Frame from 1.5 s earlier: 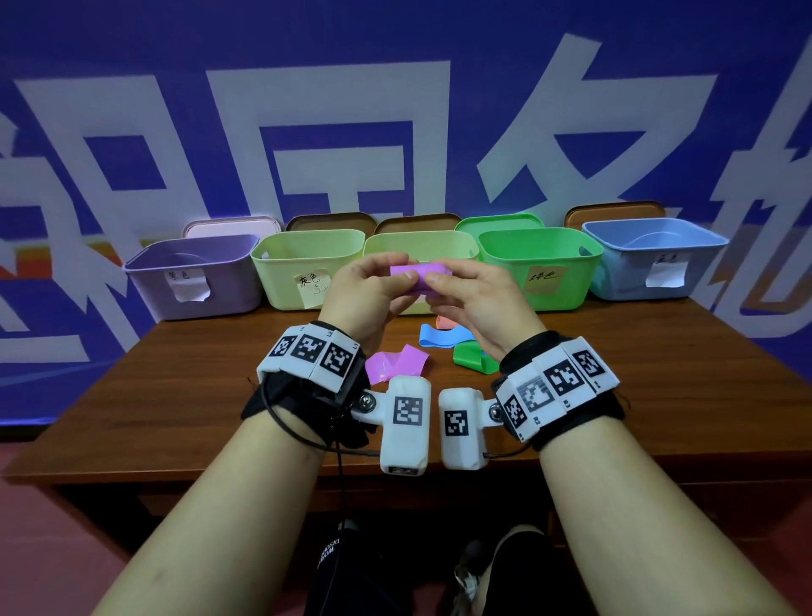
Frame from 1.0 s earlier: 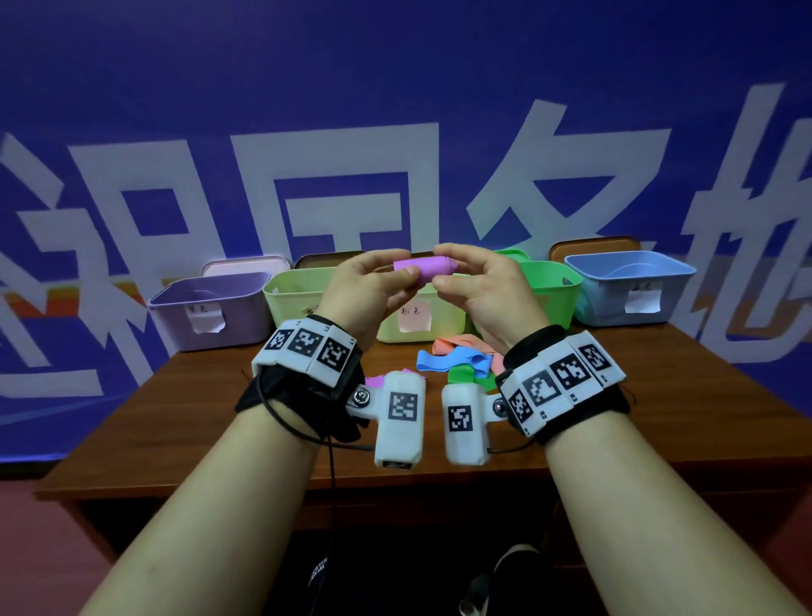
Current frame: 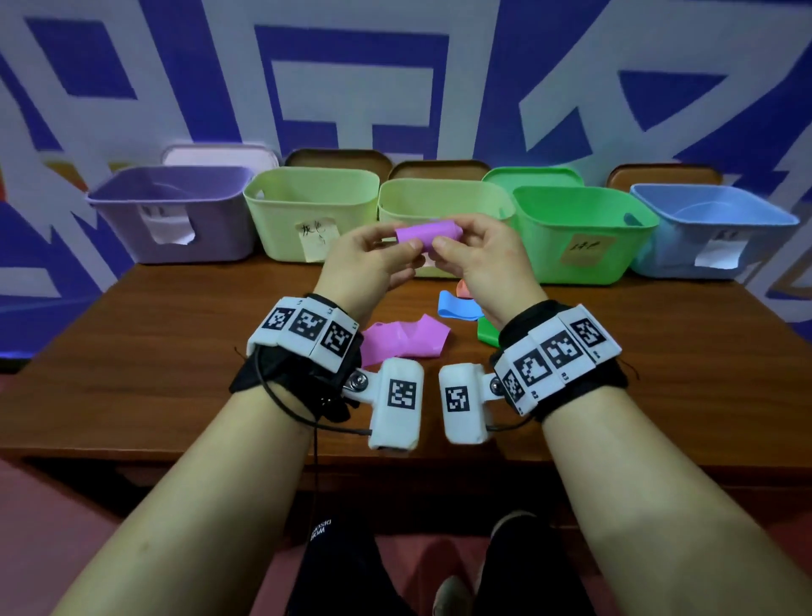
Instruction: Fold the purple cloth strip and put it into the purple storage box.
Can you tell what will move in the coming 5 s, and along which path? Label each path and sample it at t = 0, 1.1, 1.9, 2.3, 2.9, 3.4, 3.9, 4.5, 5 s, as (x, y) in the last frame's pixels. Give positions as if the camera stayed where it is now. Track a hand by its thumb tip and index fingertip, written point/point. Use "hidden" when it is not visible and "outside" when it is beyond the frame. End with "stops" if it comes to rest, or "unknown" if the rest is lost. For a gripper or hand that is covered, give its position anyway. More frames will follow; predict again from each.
purple cloth strip: (428, 234) (450, 41) (378, 73) (236, 102) (187, 173) (184, 195) (191, 213) (193, 223) (196, 223)
left hand: (417, 242)/(413, 226) (449, 33)/(448, 17) (373, 63)/(367, 57) (224, 98)/(222, 95) (168, 164)/(170, 175) (136, 149)/(148, 166) (145, 164)/(154, 165) (153, 175)/(157, 173) (150, 168)/(153, 165)
right hand: (437, 243)/(439, 220) (461, 25)/(457, 16) (376, 53)/(384, 49) (227, 82)/(238, 72) (171, 144)/(173, 157) (168, 177)/(163, 177) (175, 195)/(174, 197) (177, 203)/(177, 211) (179, 194)/(186, 209)

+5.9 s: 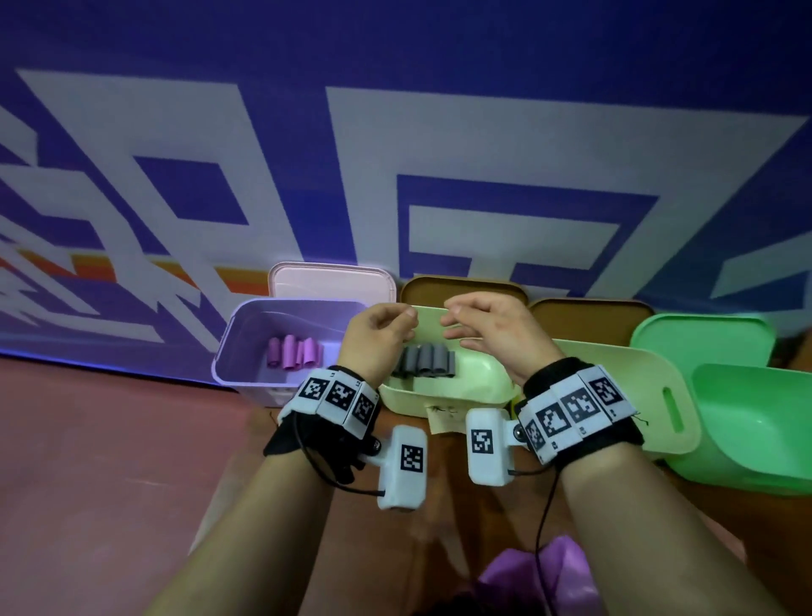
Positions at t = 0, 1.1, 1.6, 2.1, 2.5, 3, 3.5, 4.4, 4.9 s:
purple cloth strip: (539, 579) (539, 579) (567, 585) outside outside outside outside outside outside
left hand: (411, 312)/(417, 315) (554, 495)/(561, 503) (577, 550)/(578, 554) outside/(604, 583) outside outside outside outside outside
right hand: (453, 305)/(440, 305) (591, 500)/(585, 504) (580, 556)/(577, 546) outside outside outside outside outside outside

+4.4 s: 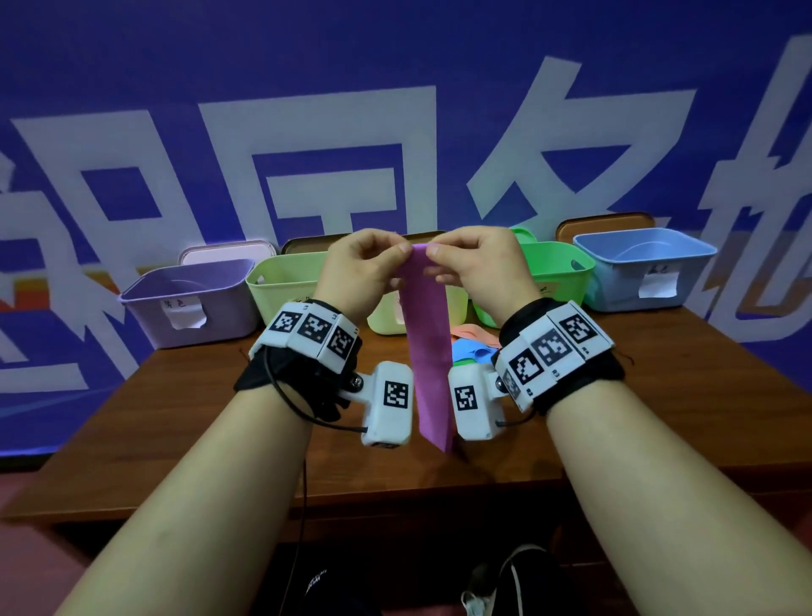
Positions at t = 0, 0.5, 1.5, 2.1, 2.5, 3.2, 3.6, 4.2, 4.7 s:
purple cloth strip: (428, 343) (411, 348) (435, 372) (431, 382) (431, 416) (427, 408) (430, 405) stops
left hand: (407, 248)/(409, 249) (407, 238)/(409, 244) (430, 287)/(430, 305) (426, 279)/(420, 300) (422, 316)/(422, 330) (418, 321)/(419, 323) (422, 322)/(424, 322) stops
right hand: (429, 248)/(424, 247) (426, 248)/(422, 246) (439, 288)/(437, 305) (435, 277)/(437, 300) (430, 317)/(430, 326) (426, 320)/(423, 321) stops

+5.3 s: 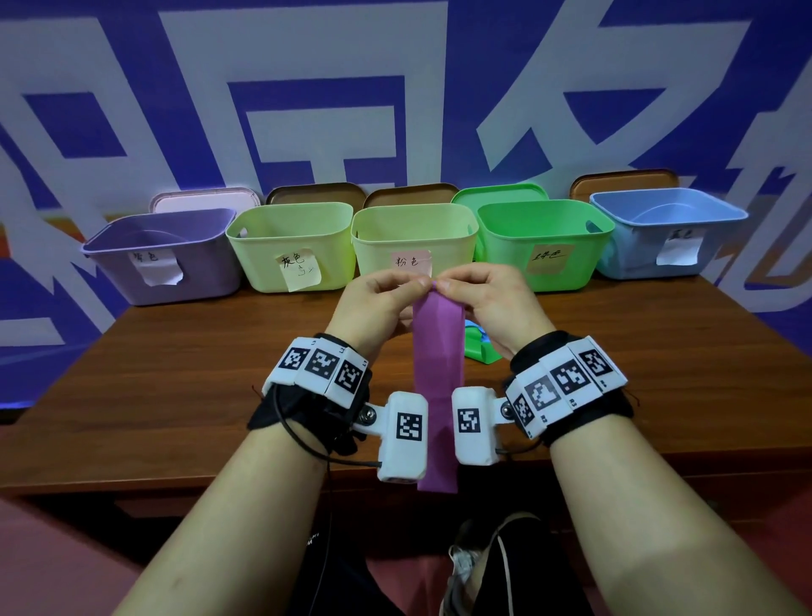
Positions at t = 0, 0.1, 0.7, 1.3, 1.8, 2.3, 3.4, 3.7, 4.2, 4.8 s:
purple cloth strip: (439, 378) (437, 380) (435, 366) (426, 342) (431, 332) (435, 329) (429, 326) (424, 324) (430, 311) (434, 310)
left hand: (426, 286)/(431, 285) (424, 287)/(429, 283) (430, 295)/(435, 281) (419, 280)/(423, 271) (423, 277)/(429, 279) (424, 267)/(433, 278) (421, 282)/(424, 268) (420, 270)/(423, 281) stops
right hand: (435, 285)/(430, 283) (435, 287)/(431, 283) (434, 285)/(431, 277) (433, 282)/(429, 265) (430, 285)/(428, 266) (434, 278)/(430, 267) (432, 270)/(425, 268) stops

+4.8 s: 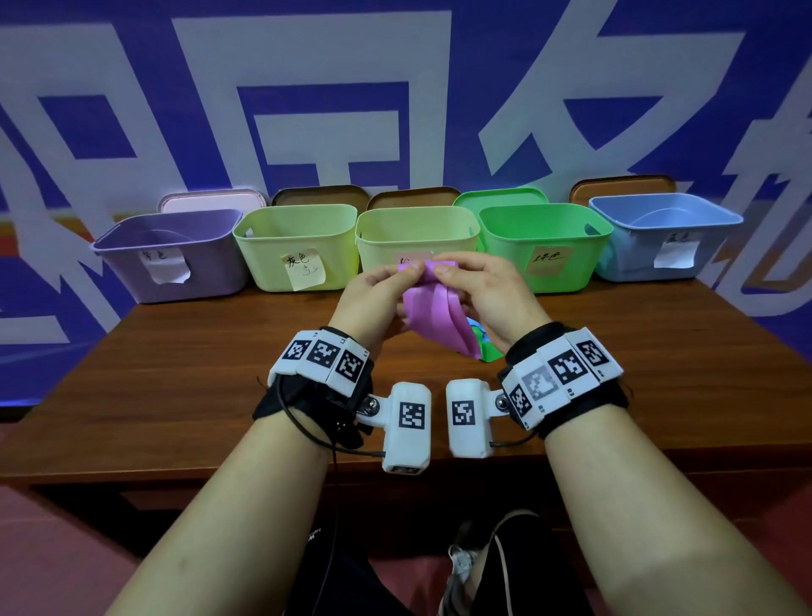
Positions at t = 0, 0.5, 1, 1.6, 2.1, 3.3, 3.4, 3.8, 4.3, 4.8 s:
purple cloth strip: (438, 306) (432, 324) (429, 323) (430, 313) (432, 310) (430, 286) (433, 279) (432, 265) (428, 251) (434, 225)
left hand: (421, 267)/(427, 273) (422, 286)/(422, 273) (422, 291)/(425, 289) (431, 301)/(433, 292) (426, 295)/(427, 298) (426, 299)/(425, 276) (424, 287)/(425, 269) (427, 279)/(426, 267) (421, 269)/(425, 245) (419, 236)/(417, 215)
right hand: (435, 270)/(426, 262) (432, 276)/(423, 281) (431, 289)/(430, 275) (440, 294)/(435, 285) (440, 306)/(434, 292) (431, 292)/(431, 278) (433, 285)/(432, 269) (434, 273)/(436, 252) (435, 261)/(440, 227) (436, 238)/(442, 204)

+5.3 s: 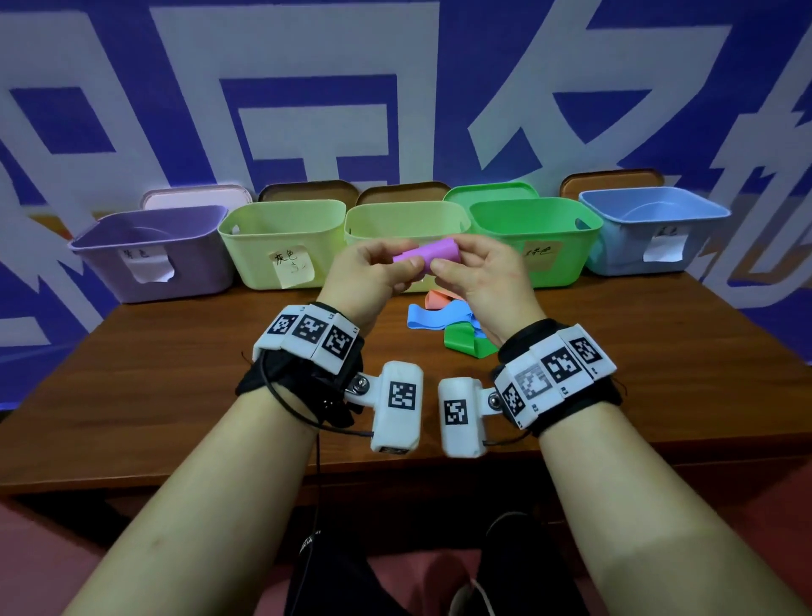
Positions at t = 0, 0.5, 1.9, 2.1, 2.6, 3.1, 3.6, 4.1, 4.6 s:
purple cloth strip: (428, 253) (421, 214) (151, 133) (139, 175) (165, 224) (178, 237) (176, 244) (166, 225) hidden
left hand: (418, 265)/(420, 251) (413, 227)/(413, 216) (157, 156)/(155, 152) (142, 192)/(141, 195) (151, 221)/(146, 216) (160, 226)/(156, 222) (154, 225)/(151, 221) (149, 200)/(146, 198) (227, 126)/(225, 125)
right hand: (431, 266)/(436, 239) (424, 227)/(429, 215) (164, 140)/(156, 122) (147, 179)/(141, 183) (164, 228)/(164, 230) (177, 243)/(173, 235) (176, 243)/(176, 246) (167, 207)/(175, 220) (237, 116)/(231, 121)

